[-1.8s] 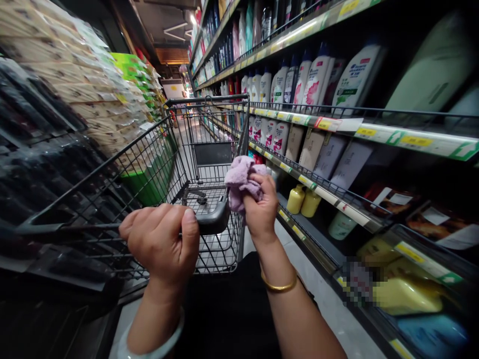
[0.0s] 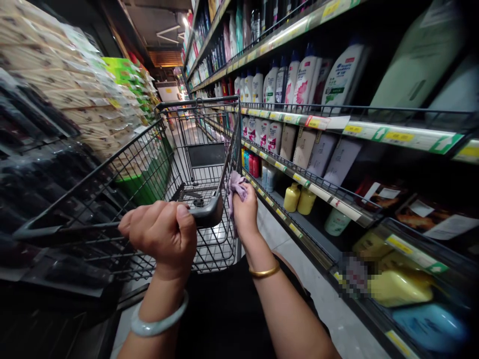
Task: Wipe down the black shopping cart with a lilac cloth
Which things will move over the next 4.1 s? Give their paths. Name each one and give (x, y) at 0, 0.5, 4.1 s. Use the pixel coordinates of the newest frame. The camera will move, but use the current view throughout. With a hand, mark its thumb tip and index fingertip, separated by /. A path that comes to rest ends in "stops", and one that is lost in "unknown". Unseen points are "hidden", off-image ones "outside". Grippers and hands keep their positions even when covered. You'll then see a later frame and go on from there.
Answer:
left hand: (181, 210)/(186, 222) (197, 198)/(199, 209) (209, 193)/(210, 200)
right hand: (234, 193)/(236, 186) (241, 188)/(243, 182) (241, 184)/(241, 179)

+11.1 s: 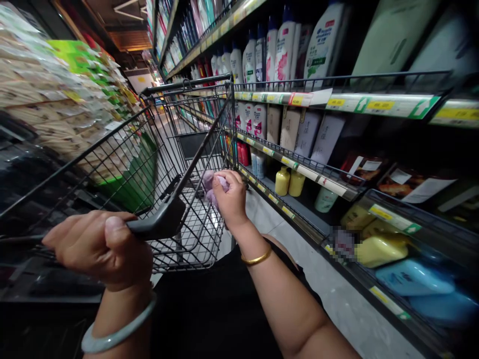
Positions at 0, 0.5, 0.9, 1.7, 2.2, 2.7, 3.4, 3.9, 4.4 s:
black shopping cart: (161, 179) (165, 170) (162, 169) (157, 169) (140, 165) (142, 160) (151, 162) (161, 164) (171, 165)
lilac cloth: (212, 185) (197, 186) (186, 192) (179, 206) (161, 190) (148, 177) (124, 189) (119, 185) (116, 184)
left hand: (118, 227)/(137, 229) (122, 209)/(137, 176) (164, 181)/(152, 206) (144, 179)/(137, 199) (132, 180)/(126, 196) (121, 182)/(115, 200) (100, 199)/(88, 222) unknown
right hand: (215, 177)/(214, 179) (196, 184)/(195, 185) (184, 192)/(183, 192) (173, 201)/(173, 200) (162, 178)/(162, 178) (145, 167)/(144, 167) (118, 177)/(120, 174) (114, 180)/(115, 175) (100, 182)/(102, 176)

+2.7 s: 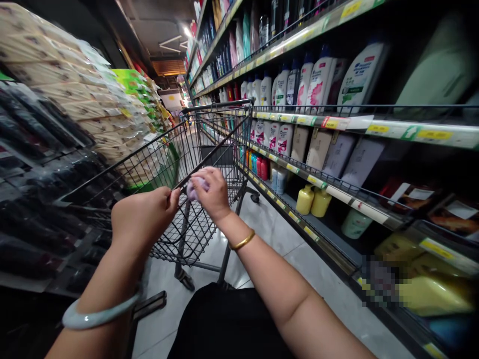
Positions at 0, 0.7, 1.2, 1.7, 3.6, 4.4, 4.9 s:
black shopping cart: (193, 172) (200, 174) (208, 176) (217, 177) hidden (210, 184) (210, 182)
lilac cloth: (195, 186) (181, 197) (178, 193) (177, 193) (181, 206) (190, 203) (200, 198)
left hand: (177, 190)/(166, 206) (161, 204)/(145, 224) unknown
right hand: (194, 178)/(193, 178) (178, 186)/(179, 183) (176, 188)/(176, 184) (168, 190)/(168, 184) (175, 202)/(174, 200) (189, 199)/(187, 194) (201, 192)/(199, 190)

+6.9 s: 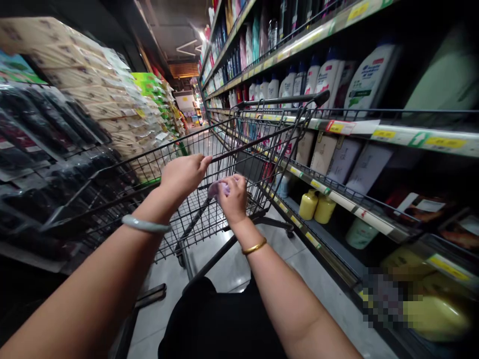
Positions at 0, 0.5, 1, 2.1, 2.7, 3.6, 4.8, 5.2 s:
lilac cloth: (219, 188) (228, 179) (222, 177) (271, 158) (250, 170) (241, 181) (250, 203) (246, 223)
left hand: (210, 158)/(201, 169) (213, 157)/(200, 176) (200, 165)/(188, 185) (218, 155)/(207, 184) (214, 157)/(205, 184) (206, 156)/(198, 180) (199, 156)/(192, 178) (198, 156)/(191, 180)
right hand: (220, 182)/(219, 180) (230, 172)/(231, 170) (229, 167)/(229, 165) (278, 149)/(276, 150) (251, 164)/(252, 164) (243, 180)/(240, 176) (224, 205)/(220, 204) (214, 231)/(214, 232)

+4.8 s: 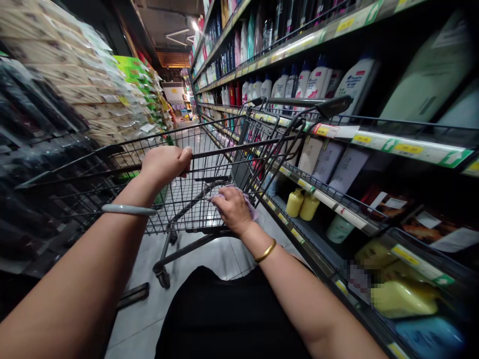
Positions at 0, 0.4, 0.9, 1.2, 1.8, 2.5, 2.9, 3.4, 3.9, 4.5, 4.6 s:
black shopping cart: (199, 174) (201, 174) (203, 176) (203, 175) (203, 175) (204, 176) (199, 178) (196, 181) (197, 185) (204, 187) (204, 186)
lilac cloth: (241, 199) (235, 219) (226, 216) (223, 222) (209, 215) (202, 230) (197, 232) (182, 230) (173, 236) (165, 251) (163, 251)
left hand: (191, 150)/(182, 172) (190, 150)/(181, 174) (191, 150)/(183, 174) (194, 150)/(188, 174) (201, 150)/(196, 169) (201, 152)/(188, 173) (164, 164)/(144, 193) (168, 167)/(149, 193) (182, 171)/(163, 193) (189, 173)/(171, 192) (190, 173)/(172, 194)
right hand: (215, 200)/(211, 200) (203, 227)/(203, 228) (194, 226)/(193, 226) (188, 229)/(189, 229) (175, 229)/(170, 229) (165, 242)/(165, 244) (157, 243)/(155, 244) (137, 249)/(131, 252) (119, 264)/(113, 267) (109, 279)/(105, 281) (105, 282)/(102, 284)

